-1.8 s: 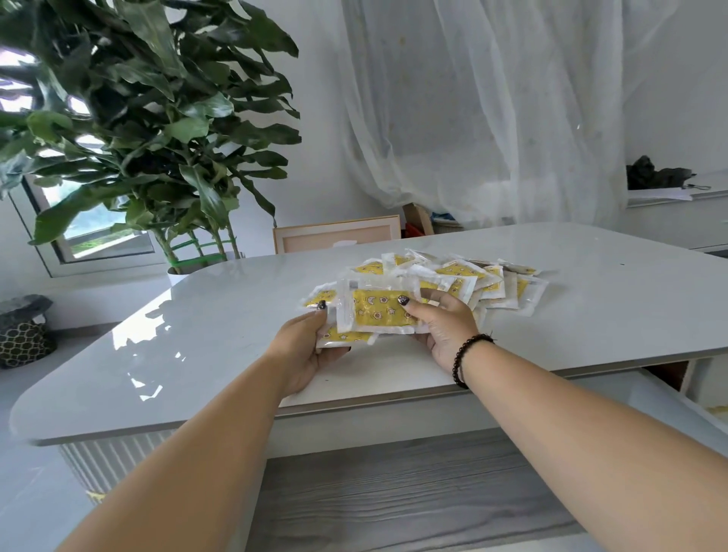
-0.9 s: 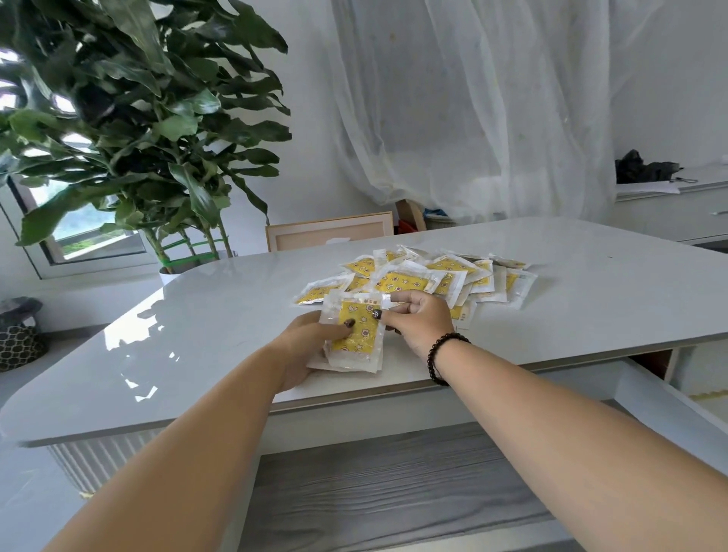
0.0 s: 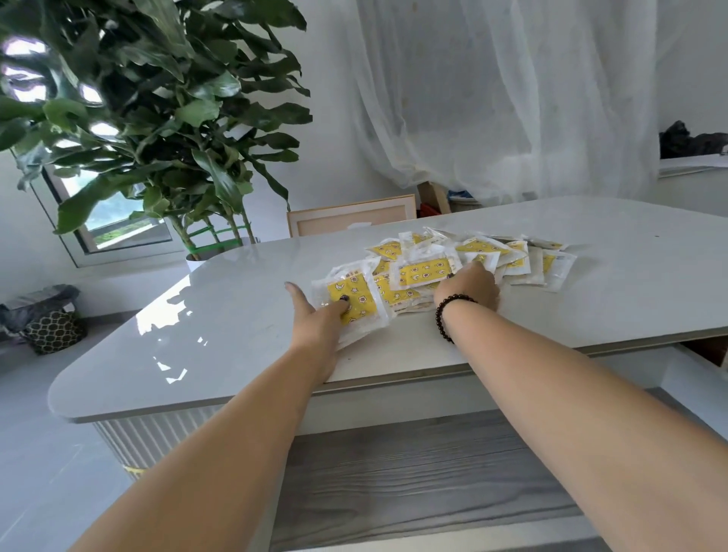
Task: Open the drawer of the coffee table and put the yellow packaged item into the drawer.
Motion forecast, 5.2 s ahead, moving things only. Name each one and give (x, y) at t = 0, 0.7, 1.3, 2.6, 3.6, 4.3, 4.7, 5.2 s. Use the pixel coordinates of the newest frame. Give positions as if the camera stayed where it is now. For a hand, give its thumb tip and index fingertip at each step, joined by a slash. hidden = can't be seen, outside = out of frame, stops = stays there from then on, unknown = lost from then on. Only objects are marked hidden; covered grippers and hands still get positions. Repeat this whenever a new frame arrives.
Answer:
small stack of yellow packets: (354, 307) (376, 325) (375, 327) (375, 314) (374, 312) (365, 310) (376, 301) (370, 295)
yellow packet: (353, 296) (381, 317) (373, 322) hidden hidden hidden hidden hidden
yellow packet: (424, 271) (428, 274) (425, 303) (378, 302) (379, 303) hidden hidden hidden
yellow packets: hidden hidden (442, 262) (442, 262) (453, 284) (397, 294) (410, 289) (431, 280)
left hand: (346, 304)/(291, 280) (374, 306)/(383, 294) (373, 297)/(387, 299) (351, 293)/(352, 289) (351, 293)/(355, 290) (351, 291)/(359, 292) (381, 307)/(374, 291) (361, 319)/(373, 280)
right hand: (459, 280)/(464, 274) (464, 274)/(469, 288) (449, 277)/(460, 279) (426, 297)/(433, 276) (432, 301)/(466, 275) (385, 290)/(402, 294) (391, 291)/(405, 280) (420, 272)/(433, 258)

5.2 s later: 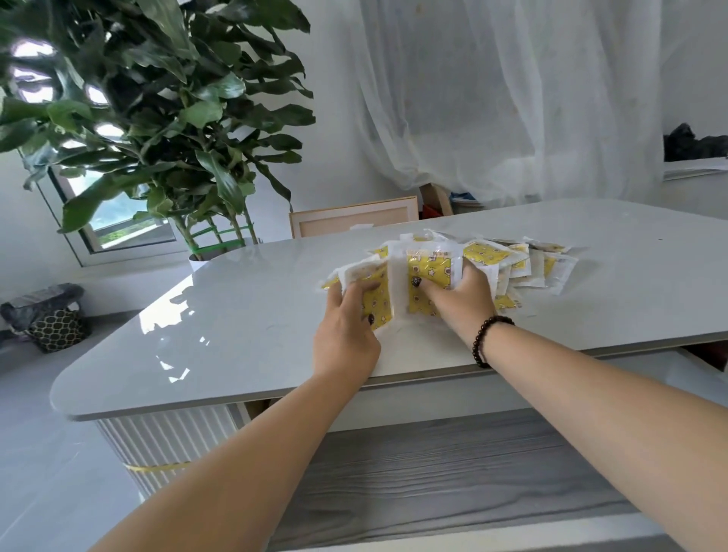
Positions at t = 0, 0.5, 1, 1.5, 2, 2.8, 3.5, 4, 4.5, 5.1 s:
small stack of yellow packets: (370, 296) (356, 321) (321, 407) (334, 479) (299, 464) (235, 393) (241, 455) (248, 461) (252, 446) (346, 424)
yellow packets: (429, 281) (443, 295) (417, 443) (406, 536) (273, 414) (338, 480) (322, 483) (313, 484) (307, 490) (307, 490)
left hand: (360, 319)/(373, 281) (344, 329)/(355, 305) (296, 341)/(321, 392) (345, 433)/(346, 450) (257, 430)/(242, 462) (242, 498)/(233, 417) (229, 541)/(239, 441) (225, 541)/(243, 448) (184, 453)/(197, 425) (305, 426)/(306, 413)
right hand: (420, 273)/(433, 260) (428, 283)/(447, 278) (358, 431)/(386, 376) (420, 522)/(394, 421) (301, 377)/(311, 361) (337, 471)/(359, 434) unknown

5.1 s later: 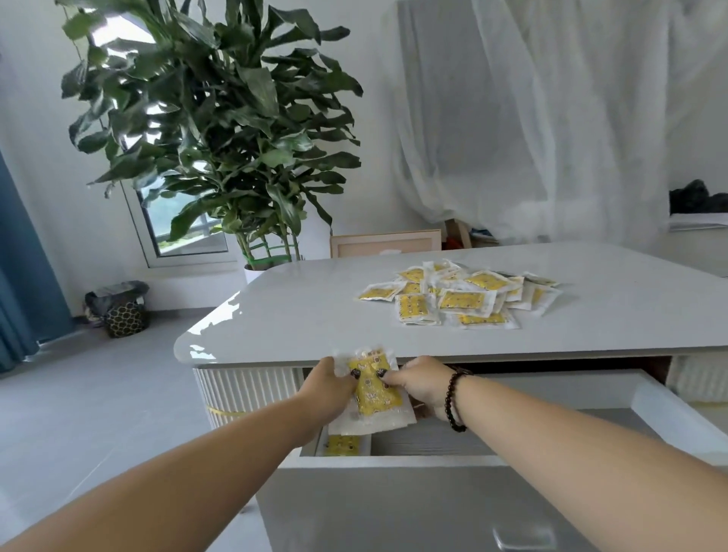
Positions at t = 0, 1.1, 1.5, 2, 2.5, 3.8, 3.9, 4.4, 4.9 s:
small stack of yellow packets: (373, 389) (377, 443) stops
small stack of yellow packets: (414, 306) (414, 306) (414, 306) (414, 306) (414, 306) (438, 292) (439, 291) (426, 298) (405, 312)
left hand: (352, 375)/(352, 370) (354, 417)/(353, 419) (363, 393)/(356, 392) (397, 341)/(407, 340) (388, 307)/(386, 320) (428, 319)/(424, 308) (418, 317)/(417, 307) (399, 307)/(392, 297) (411, 308)/(408, 299)
right hand: (374, 379)/(390, 389) (389, 432)/(399, 425) (390, 421)/(400, 416) (425, 335)/(429, 336) (484, 311)/(480, 312) (452, 290)/(459, 295) (463, 291)/(467, 293) (455, 304)/(464, 270) (422, 303)/(414, 283)

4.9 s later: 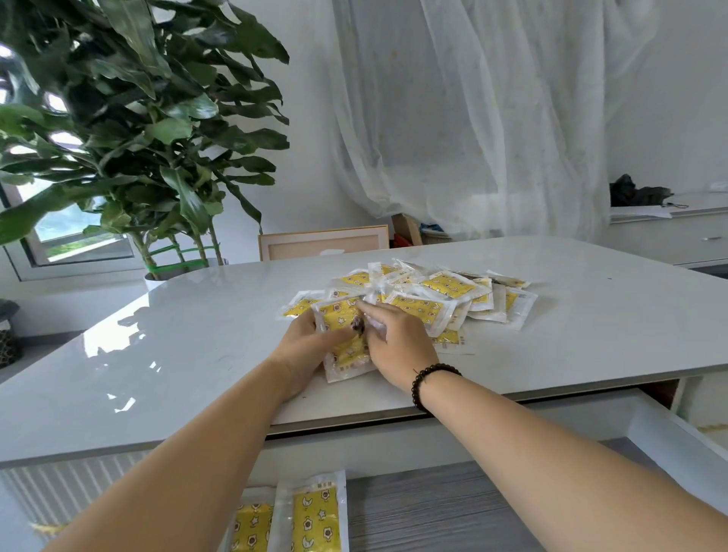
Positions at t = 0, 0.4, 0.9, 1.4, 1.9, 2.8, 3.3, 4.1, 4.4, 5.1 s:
small stack of yellow packets: (346, 336) (342, 326) (333, 324) (327, 327) (343, 334) (352, 336) (318, 318) (327, 322) (329, 323) (314, 324)
small stack of yellow packets: (419, 310) (419, 310) (419, 310) (419, 310) (419, 310) (419, 310) (407, 309) (419, 313) (440, 335) (433, 304)
left hand: (354, 331)/(350, 317) (342, 323)/(347, 315) (328, 316)/(341, 311) (324, 315)/(336, 309) (340, 317)/(336, 314) (360, 337)/(358, 326) (324, 318)/(317, 316) (334, 321)/(327, 310) (336, 322)/(330, 311) (322, 318)/(270, 290)
right hand: (368, 324)/(357, 294) (378, 312)/(370, 282) (375, 310)/(383, 277) (365, 316)/(364, 312) (382, 311)/(371, 308) (386, 317)/(382, 296) (392, 315)/(407, 286) (417, 339)/(427, 325) (423, 339)/(445, 335) (426, 310)/(431, 295)

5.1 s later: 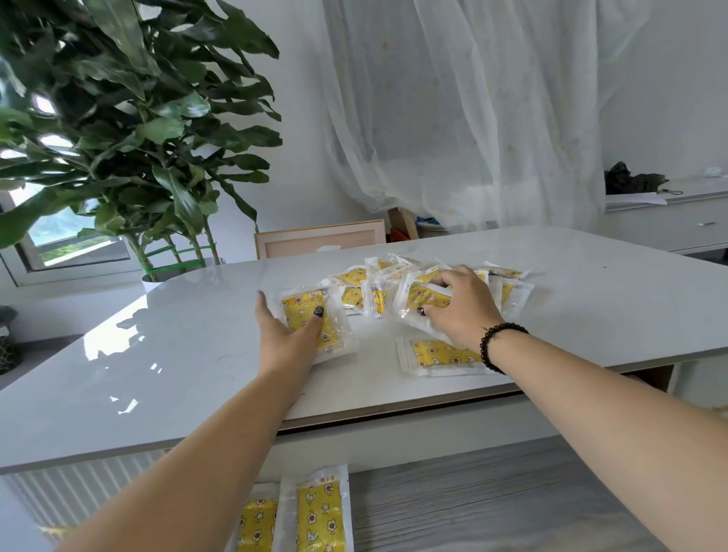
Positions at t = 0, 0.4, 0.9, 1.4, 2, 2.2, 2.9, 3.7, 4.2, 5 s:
small stack of yellow packets: (312, 321) (333, 339) (331, 458) (281, 517) outside outside outside (259, 461) (251, 526) outside
small stack of yellow packets: (430, 297) (447, 296) (473, 477) hidden hidden outside outside (368, 540) (396, 512) (367, 514)
left hand: (319, 314)/(266, 288) (334, 333)/(352, 314) (328, 423)/(365, 462) (233, 484)/(284, 515) outside outside outside (311, 512)/(286, 496) (258, 543)/(278, 517) outside
right hand: (423, 303)/(427, 288) (427, 283)/(444, 273) (412, 407)/(424, 357) outside/(518, 415) outside/(444, 517) outside/(447, 534) outside (340, 474)/(356, 464) (387, 487)/(393, 480) (375, 486)/(384, 492)

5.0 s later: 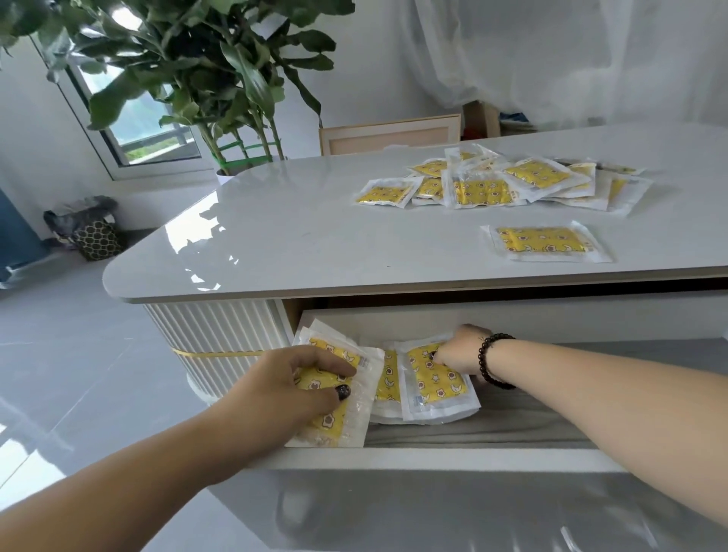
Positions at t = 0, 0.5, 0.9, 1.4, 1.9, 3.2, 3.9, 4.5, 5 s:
small stack of yellow packets: (330, 389) (378, 366) (473, 357) (494, 383) (501, 385) (495, 379) stops
yellow packet: (544, 241) (544, 241) (544, 241) (544, 241) (544, 241) (482, 207) (494, 276) (530, 264) (552, 230)
yellow packet: (386, 193) (386, 193) (386, 193) (386, 193) (386, 193) (405, 195) (392, 250) (440, 207) (470, 222)
yellow packet: (483, 191) (483, 191) (483, 191) (483, 191) (483, 191) (480, 186) (484, 236) (469, 252) hidden
left hand: (343, 392)/(359, 378) (370, 363)/(386, 342) (465, 351)/(467, 334) (483, 361)/(480, 357) (488, 333)/(495, 330) (424, 202)/(394, 195) (390, 247)/(371, 250) (447, 208)/(434, 216) (474, 225)/(463, 227)
right hand: (445, 358)/(455, 362) (411, 334)/(417, 355) (485, 350)/(490, 340) (496, 365)/(511, 357) (504, 349)/(534, 350) (468, 222)/(493, 191) (494, 279)/(509, 264) (537, 255)/(523, 235) (563, 218)/(562, 188)

